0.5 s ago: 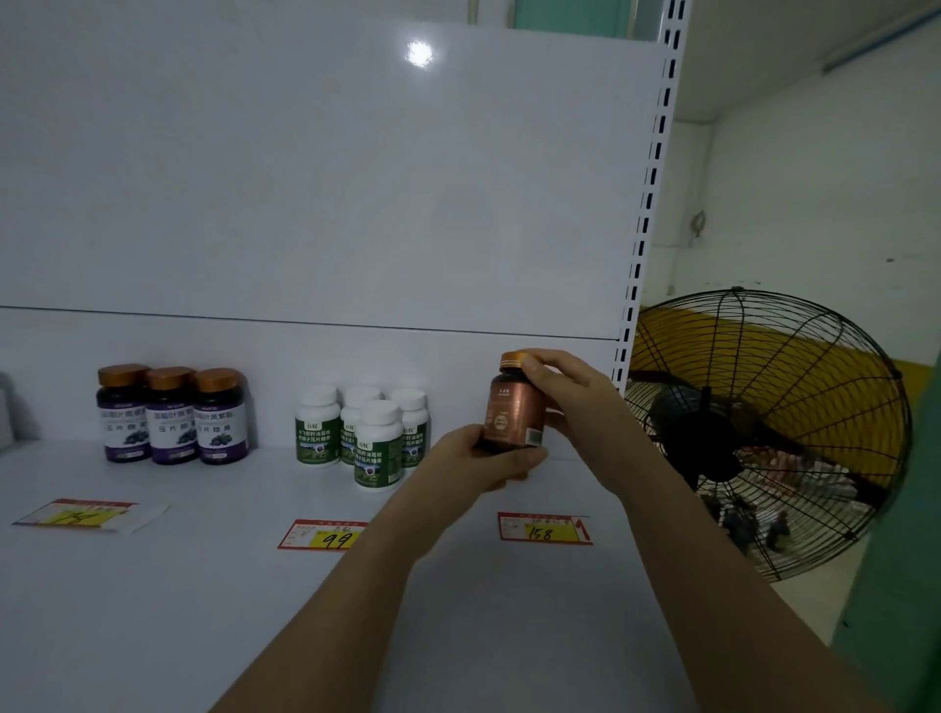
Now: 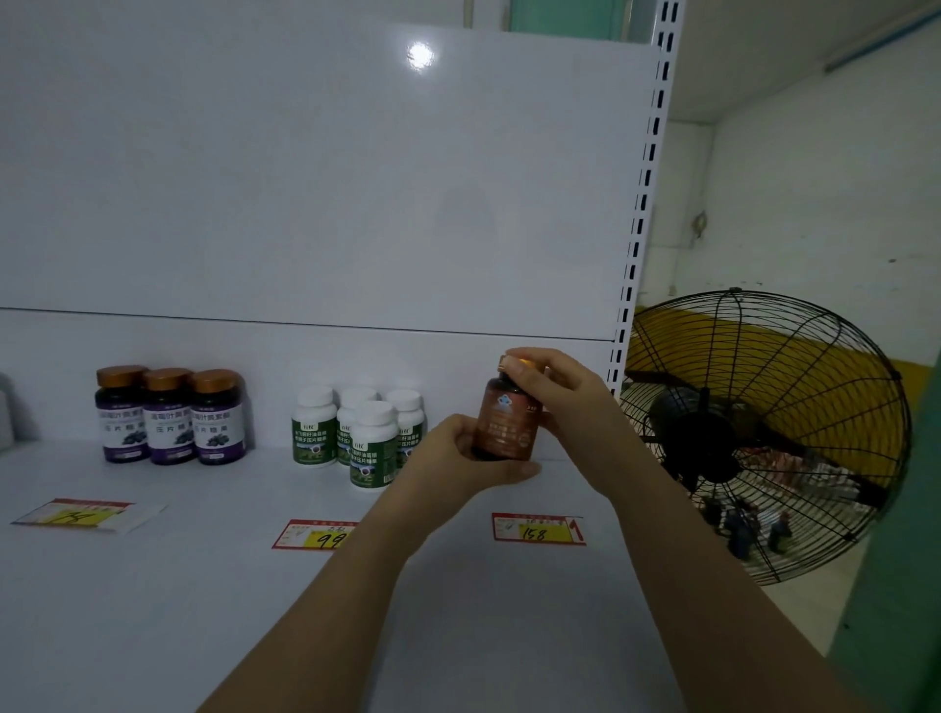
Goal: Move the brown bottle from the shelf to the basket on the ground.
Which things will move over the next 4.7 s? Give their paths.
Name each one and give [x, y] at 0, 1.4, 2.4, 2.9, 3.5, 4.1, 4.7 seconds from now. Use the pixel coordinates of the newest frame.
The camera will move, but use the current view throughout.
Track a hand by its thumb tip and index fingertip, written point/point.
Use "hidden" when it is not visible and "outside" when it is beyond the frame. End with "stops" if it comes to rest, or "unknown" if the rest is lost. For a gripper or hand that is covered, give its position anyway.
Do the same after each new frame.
brown bottle with orange cap: [509, 412] [516, 415] [465, 404] [510, 427] [512, 436] [557, 433] [545, 437]
left hand: [537, 464]/[504, 430] [543, 470]/[517, 432] [471, 425]/[466, 368] [520, 418]/[519, 449] [521, 461]/[522, 466] [564, 544]/[506, 490] [503, 511]/[478, 471]
right hand: [510, 360]/[501, 353] [516, 363]/[496, 359] [460, 445]/[455, 372] [509, 371]/[506, 412] [507, 392]/[502, 409] [551, 420]/[560, 381] [541, 430]/[551, 413]

